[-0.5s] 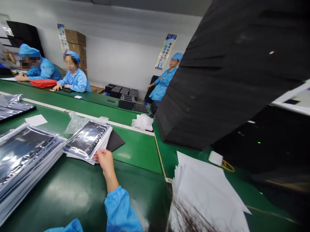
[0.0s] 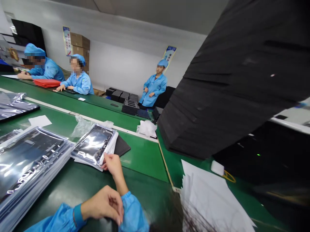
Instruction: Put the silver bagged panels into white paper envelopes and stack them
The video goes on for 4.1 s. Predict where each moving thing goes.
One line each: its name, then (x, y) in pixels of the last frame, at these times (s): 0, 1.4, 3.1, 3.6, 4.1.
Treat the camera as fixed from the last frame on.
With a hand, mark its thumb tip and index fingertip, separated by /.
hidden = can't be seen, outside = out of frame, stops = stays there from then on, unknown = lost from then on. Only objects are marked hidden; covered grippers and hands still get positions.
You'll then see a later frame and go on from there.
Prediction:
silver bagged panel: (95, 145) (115, 180) (136, 179) (142, 179) (137, 187)
left hand: (120, 220)/(117, 212) (107, 178)/(111, 169) unknown
right hand: (102, 151)/(103, 159) (129, 181)/(129, 187) (149, 177)/(147, 178) (153, 179)/(152, 178) (147, 184)/(145, 186)

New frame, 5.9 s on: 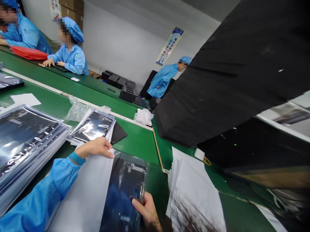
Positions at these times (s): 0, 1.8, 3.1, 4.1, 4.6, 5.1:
silver bagged panel: (124, 197) (121, 190) (118, 191) stops
white paper envelope: (86, 197) (85, 185) (84, 185) (87, 186) (87, 186) (91, 179)
left hand: (115, 158)/(106, 153) (116, 158)/(113, 155) (103, 158)/(101, 154) (111, 161)/(110, 159) (110, 163)/(109, 159) (117, 156)/(118, 149)
right hand: (135, 200)/(133, 192) (131, 177)/(131, 172) (130, 173)/(128, 171) (127, 176)/(125, 176) (127, 178)/(127, 172) (130, 174)/(130, 170)

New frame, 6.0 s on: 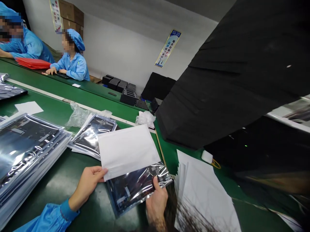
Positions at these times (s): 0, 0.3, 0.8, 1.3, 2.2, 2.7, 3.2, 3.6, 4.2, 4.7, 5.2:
silver bagged panel: (137, 184) (139, 186) (134, 184) (121, 176) hidden hidden hidden hidden hidden hidden hidden
white paper envelope: (128, 151) (131, 160) (127, 155) (122, 159) (124, 163) (126, 168) (126, 170) (126, 172) (125, 172) (122, 175) (118, 175)
left hand: (110, 167)/(111, 173) (119, 185)/(116, 189) (112, 172)/(114, 169) (97, 164)/(96, 165) (96, 165)/(96, 162) (98, 165)/(96, 162) (95, 167)/(95, 162) (98, 167)/(96, 166) (97, 168)/(96, 165) (95, 171)/(96, 170) (94, 174)/(94, 175)
right hand: (154, 174)/(155, 174) (155, 175)/(155, 175) (150, 173)/(147, 170) (153, 173)/(150, 168) unknown

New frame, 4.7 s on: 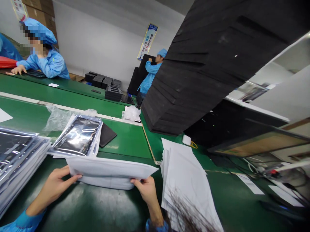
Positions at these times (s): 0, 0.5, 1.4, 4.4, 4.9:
right hand: (130, 179)/(132, 179) (127, 184)/(128, 177) (141, 171)/(138, 166) unknown

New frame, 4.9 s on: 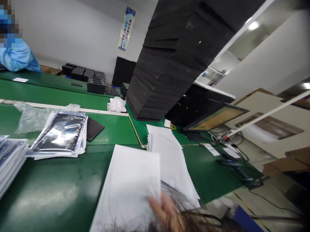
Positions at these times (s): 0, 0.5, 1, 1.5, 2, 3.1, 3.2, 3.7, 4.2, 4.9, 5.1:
white paper envelope: hidden (171, 167) (171, 156) stops
silver bagged panel: (62, 133) (62, 133) (62, 133) (55, 139) (54, 139) (107, 142) (106, 143) (110, 141) (111, 143) (105, 156) (102, 161)
white paper envelope: hidden hidden hidden hidden hidden (76, 151) (76, 150) (70, 164) (54, 188) (61, 188) (61, 188)

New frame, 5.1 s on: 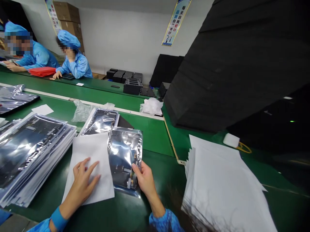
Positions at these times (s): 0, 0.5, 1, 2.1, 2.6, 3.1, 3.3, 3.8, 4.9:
silver bagged panel: (124, 159) (123, 180) hidden hidden (122, 189) (122, 190) (122, 189) (130, 180) (113, 172)
white paper envelope: (90, 169) (86, 176) (86, 178) (85, 186) (87, 184) (87, 185) (83, 185) (104, 146) (110, 147)
left hand: (96, 173)/(99, 164) (104, 163)/(100, 156) (100, 156)/(98, 151) (108, 142)/(108, 144) (115, 144)/(113, 149) (114, 147)/(116, 144) (112, 151)/(111, 150) (104, 158)/(106, 152) (85, 167)/(85, 160)
right hand: (132, 164)/(131, 165) (129, 183)/(128, 177) unknown

